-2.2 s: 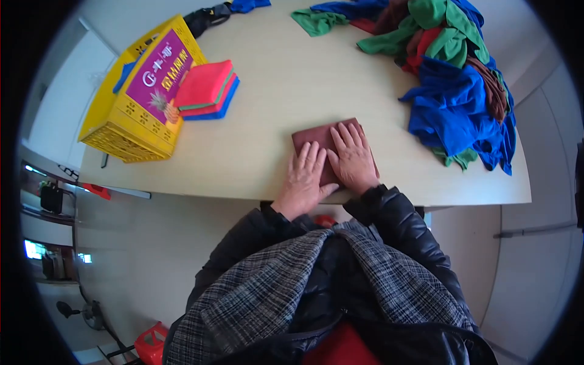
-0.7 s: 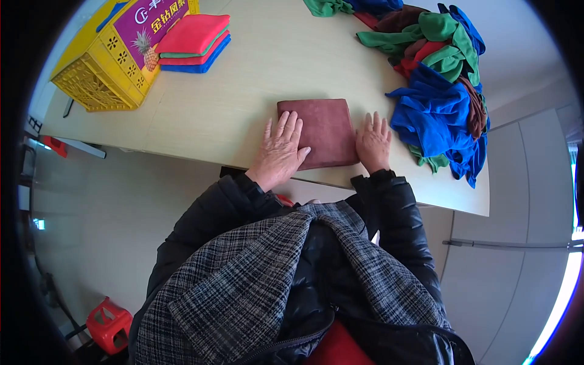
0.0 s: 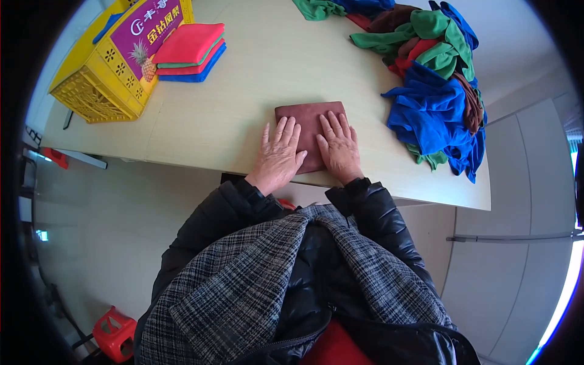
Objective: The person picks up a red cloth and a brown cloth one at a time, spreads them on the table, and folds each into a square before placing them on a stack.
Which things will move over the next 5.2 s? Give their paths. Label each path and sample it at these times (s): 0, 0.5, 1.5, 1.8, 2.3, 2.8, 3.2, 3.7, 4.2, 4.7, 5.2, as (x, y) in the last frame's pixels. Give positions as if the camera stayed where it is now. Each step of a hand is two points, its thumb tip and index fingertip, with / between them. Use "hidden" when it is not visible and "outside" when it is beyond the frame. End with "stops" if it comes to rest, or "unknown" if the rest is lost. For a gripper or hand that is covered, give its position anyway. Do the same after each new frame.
left hand: (303, 153)/(297, 124) (286, 118)/(285, 101) (316, 140)/(309, 113) (310, 137)/(306, 110) (290, 128)/(284, 105) (318, 128)/(314, 106) (312, 122)/(310, 100) (294, 124)/(291, 101) (312, 160)/(316, 130) (283, 120)/(284, 96) (289, 138)/(291, 111)
right hand: (318, 137)/(324, 116) (337, 168)/(344, 150) (309, 136)/(322, 114) (319, 132)/(334, 113) (337, 140)/(352, 123) (296, 154)/(312, 129) (301, 158)/(317, 132) (323, 158)/(330, 134) (315, 125)/(317, 107) (320, 168)/(332, 146) (291, 131)/(304, 109)

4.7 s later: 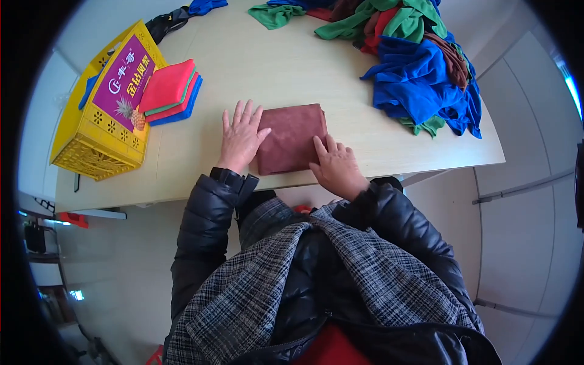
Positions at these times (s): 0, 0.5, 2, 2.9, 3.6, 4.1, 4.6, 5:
left hand: (268, 131)/(262, 108) (279, 146)/(273, 121) (282, 147)/(270, 124) (290, 138)/(278, 116) (283, 139)/(273, 120) (284, 143)/(271, 123) (281, 138)/(279, 125) (499, 266)/(484, 272)
right hand: (314, 165)/(320, 142) (277, 139)/(285, 115) (289, 144)/(293, 119) (289, 138)/(291, 115) (288, 148)/(292, 125) (290, 150)/(293, 127) (295, 146)/(295, 124) (294, 146)/(293, 125)

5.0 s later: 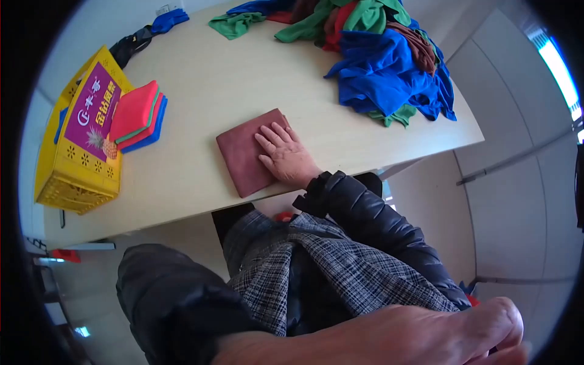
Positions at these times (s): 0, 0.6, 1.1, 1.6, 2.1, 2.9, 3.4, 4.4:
folded brown cloth: (258, 151) (258, 151) (258, 151) (258, 151) (258, 151) (258, 151) (258, 151) (245, 173)

